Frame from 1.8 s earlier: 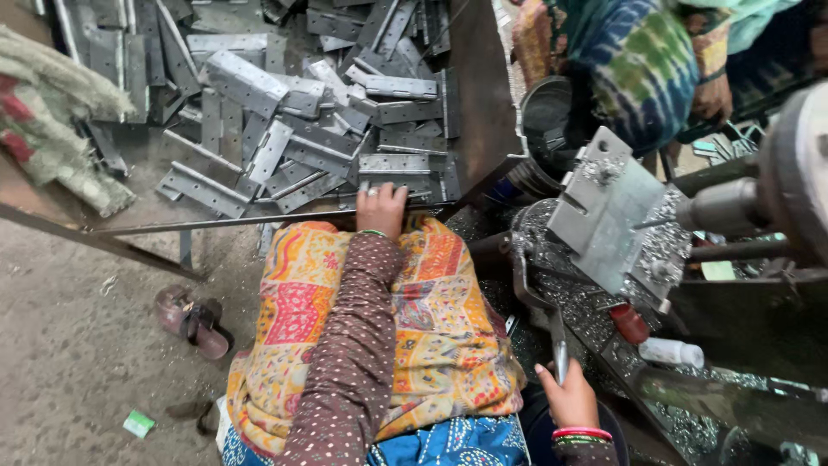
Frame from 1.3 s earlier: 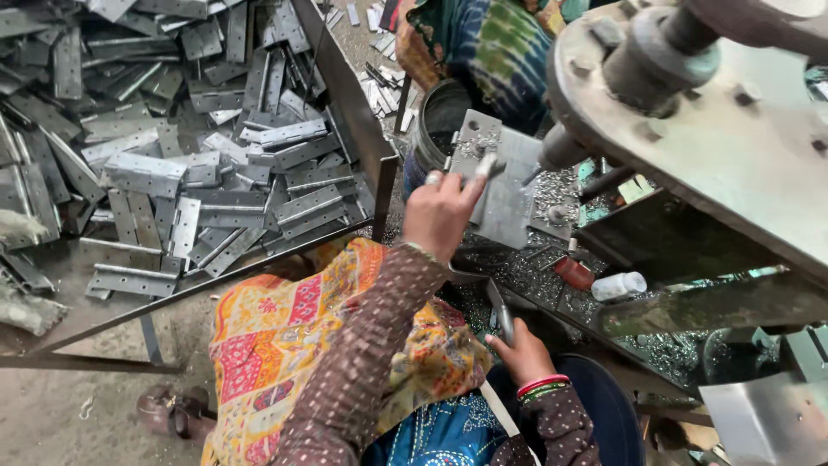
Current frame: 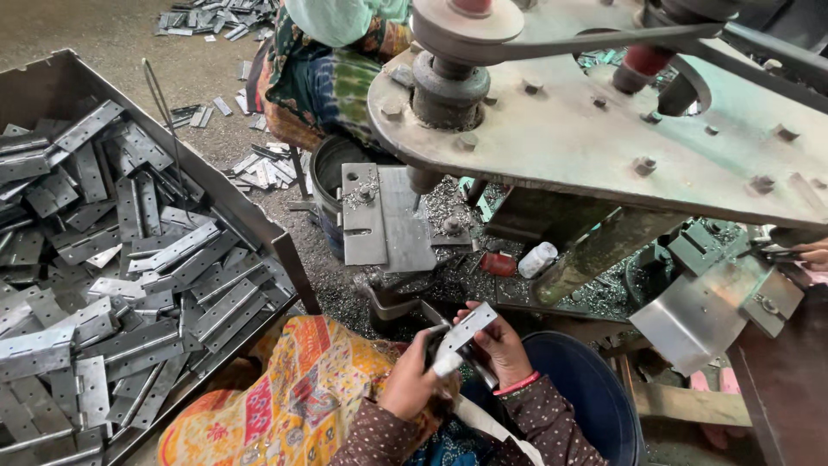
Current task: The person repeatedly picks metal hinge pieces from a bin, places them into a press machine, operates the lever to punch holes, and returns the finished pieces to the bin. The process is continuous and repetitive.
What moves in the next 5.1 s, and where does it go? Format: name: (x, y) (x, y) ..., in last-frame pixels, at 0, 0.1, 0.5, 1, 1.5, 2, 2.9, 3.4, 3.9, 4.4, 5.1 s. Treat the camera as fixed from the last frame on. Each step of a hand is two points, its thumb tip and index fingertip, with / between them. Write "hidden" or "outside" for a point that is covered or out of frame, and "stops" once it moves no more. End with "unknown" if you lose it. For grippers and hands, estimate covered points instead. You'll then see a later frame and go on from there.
steel hinge: (466, 333) (468, 331) (463, 330) (414, 247) (414, 237) (413, 234) (408, 218) (408, 199) (404, 182) (431, 273) (417, 248)
metal press lever: (440, 321) (440, 321) (440, 321) (467, 343) (450, 328) (446, 342) (442, 341) (443, 340) (441, 339) (449, 331) (450, 331)
left hand: (445, 357)/(440, 333) (444, 366)/(439, 336) (440, 341)/(446, 332) (408, 298)/(393, 278) (422, 271)/(409, 243) (411, 272)/(405, 252) (405, 263)/(400, 243) (407, 245)/(404, 232) (398, 219)/(397, 219) (418, 294)/(419, 282) (425, 283)/(406, 255)
right hand: (480, 334)/(470, 306) (479, 331)/(470, 306) (485, 322)/(472, 309) (468, 327)/(463, 310) (456, 336)/(462, 316) (453, 367)/(465, 349) (440, 366)/(453, 351) (444, 369)/(459, 356) (441, 367)/(456, 358) (449, 353)/(466, 341) (448, 351)/(468, 343)

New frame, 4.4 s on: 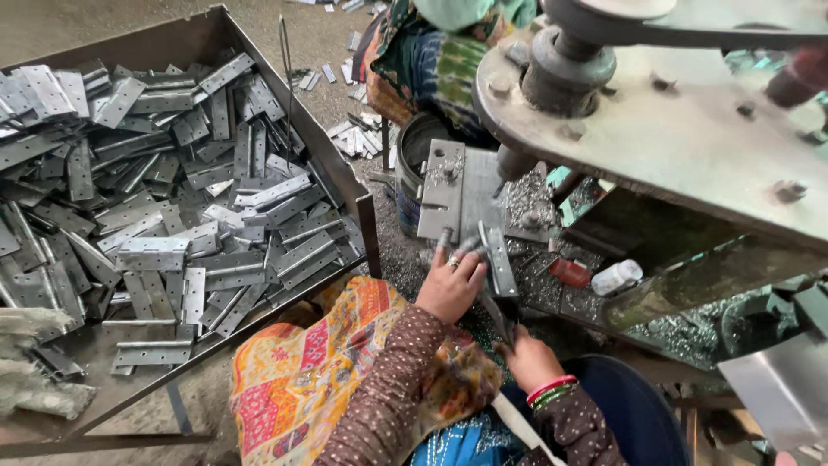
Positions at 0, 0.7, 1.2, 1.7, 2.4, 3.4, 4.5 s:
steel hinge: (495, 260) (485, 235) (483, 216) (486, 195) (483, 192) (488, 175) (488, 175)
steel hinge: (308, 259) (308, 259) (308, 259) (308, 259) (308, 259) (308, 259) (483, 232)
metal press lever: (502, 321) (503, 322) (489, 332) (498, 325) (498, 325) (504, 336) (508, 331)
left hand: (481, 276)/(484, 264) (488, 268)/(475, 237) (477, 248)/(473, 227) (482, 229)/(477, 215) (480, 222)/(478, 210) (387, 249)/(382, 229) (484, 261)/(479, 236)
right hand: (497, 343)/(516, 336) (497, 341)/(517, 338) (487, 359)/(502, 347) (493, 359)/(507, 351) (493, 354)/(514, 349) (495, 358)/(517, 357) (497, 350)/(520, 346)

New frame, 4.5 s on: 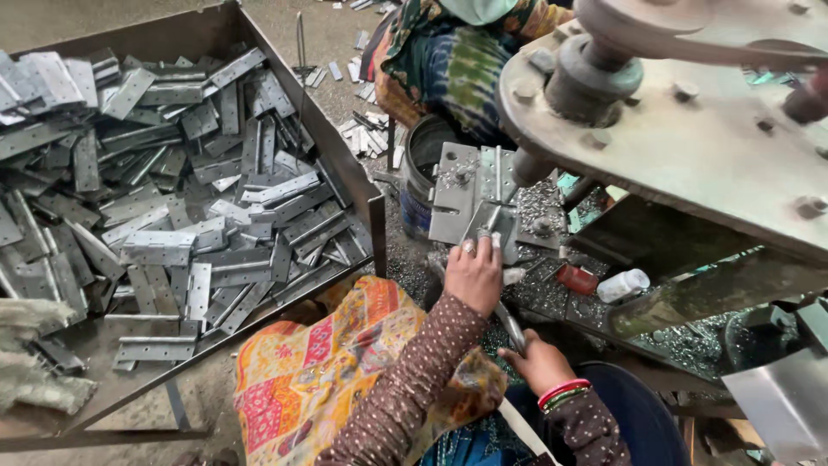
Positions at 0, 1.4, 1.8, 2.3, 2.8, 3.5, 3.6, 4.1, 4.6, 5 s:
steel hinge: (489, 230) (485, 206) (490, 202) (490, 180) (489, 184) (475, 214) (466, 211) (494, 217) (495, 219) (493, 212)
left hand: (492, 259)/(487, 234) (485, 235)/(479, 221) (485, 234)/(484, 222) (483, 220)/(482, 215) (485, 226)/(482, 219) (512, 220)/(505, 213) (490, 237)/(494, 214) (495, 250)/(490, 222) (491, 261)/(486, 239) (488, 244)/(487, 232)

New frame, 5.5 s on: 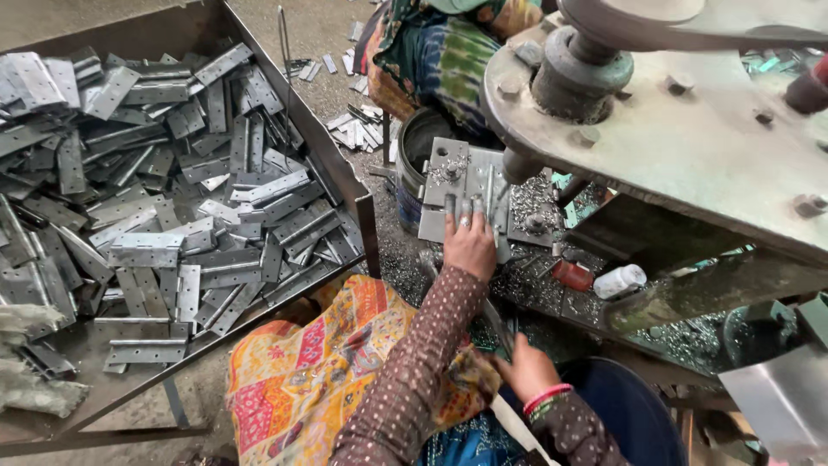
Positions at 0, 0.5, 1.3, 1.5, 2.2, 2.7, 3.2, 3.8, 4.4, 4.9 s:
steel hinge: (488, 197) (489, 177) (487, 176) (487, 176) (487, 176) (487, 176) (487, 176) hidden hidden hidden
steel hinge: (307, 229) (307, 229) (307, 229) (307, 238) (390, 191) (488, 237) (491, 218) (484, 206) (484, 191) (484, 173)
metal press lever: (499, 329) (501, 324) (520, 339) (529, 341) (505, 324) (511, 328) (496, 338) (500, 340) (496, 336) (493, 339)
left hand: (484, 236)/(481, 226) (483, 222)/(483, 210) (355, 243)/(339, 223) (316, 249)/(298, 229) (389, 228)/(372, 222) (488, 275)/(484, 252) (479, 251)/(477, 241) (484, 237)/(479, 225) (479, 233)/(476, 226) (477, 208)/(476, 207)
right hand: (493, 360)/(515, 350) (497, 359)/(517, 353) (510, 363)/(527, 362) (518, 356)/(536, 354) (494, 346)/(516, 348) (498, 348)/(521, 345) (488, 366)/(505, 355) (500, 362)/(518, 349) (491, 365)/(508, 352) (487, 364)/(503, 360)

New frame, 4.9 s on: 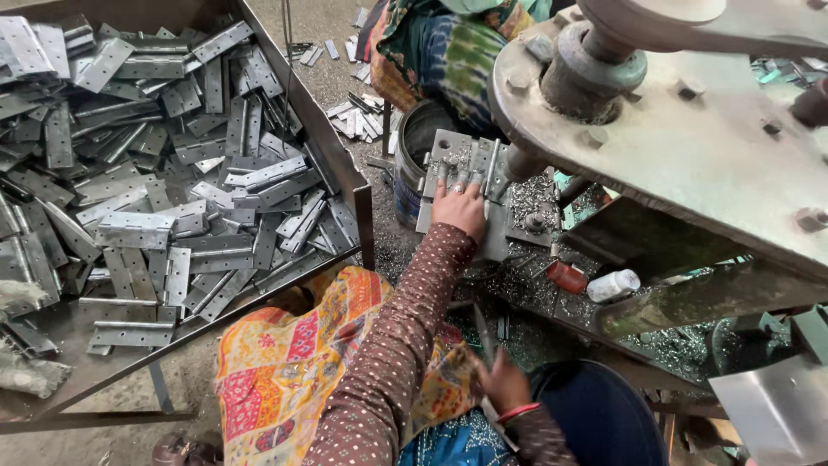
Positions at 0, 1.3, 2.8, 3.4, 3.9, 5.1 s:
steel hinge: (489, 168) (466, 199) (483, 220) (488, 201) (481, 173) (489, 167)
metal press lever: (485, 335) (499, 328) (490, 334) (493, 332) (488, 326) (517, 339)
left hand: (479, 204)/(478, 203) (460, 231)/(451, 206) (478, 243)/(474, 234) (485, 230)/(481, 222) (476, 219)/(475, 212) (302, 234)/(295, 217)
right hand: (478, 360)/(494, 357) (487, 356)/(509, 350) (486, 357)/(501, 350) (489, 363)/(512, 357) (485, 357)/(506, 356) (507, 365)/(525, 365)

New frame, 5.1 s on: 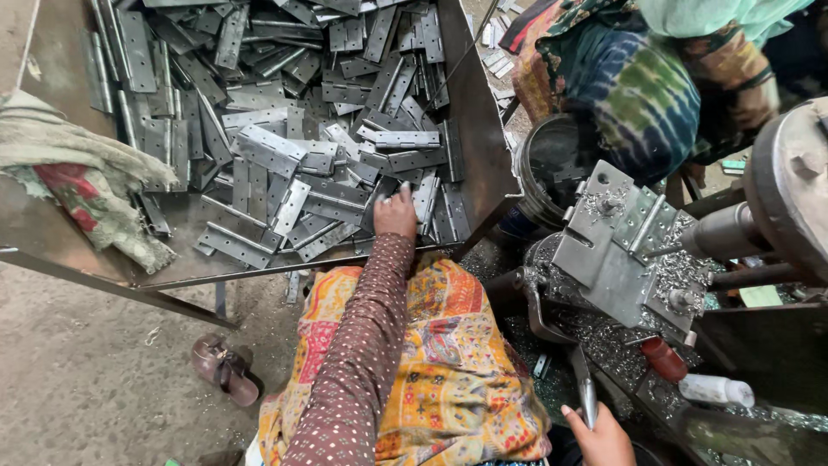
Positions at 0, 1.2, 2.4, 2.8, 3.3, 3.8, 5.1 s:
steel hinge: (380, 205) (503, 205) (649, 257) (653, 250) (659, 229) (659, 233) (647, 284)
metal press lever: (585, 390) (582, 387) (571, 370) (562, 365) (565, 367) (570, 375) (576, 380)
left hand: (406, 205)/(406, 186) (463, 216)/(455, 191) (611, 274)/(618, 260) (613, 271)/(628, 251) (614, 260)/(616, 249) (616, 264)/(614, 258) (632, 300)/(619, 271)
right hand: (567, 411)/(582, 418) (564, 408)/(579, 411) (558, 397)/(573, 397) (553, 395)/(573, 397) (553, 406)/(567, 408) (556, 400)/(569, 405) (559, 402)/(574, 403)

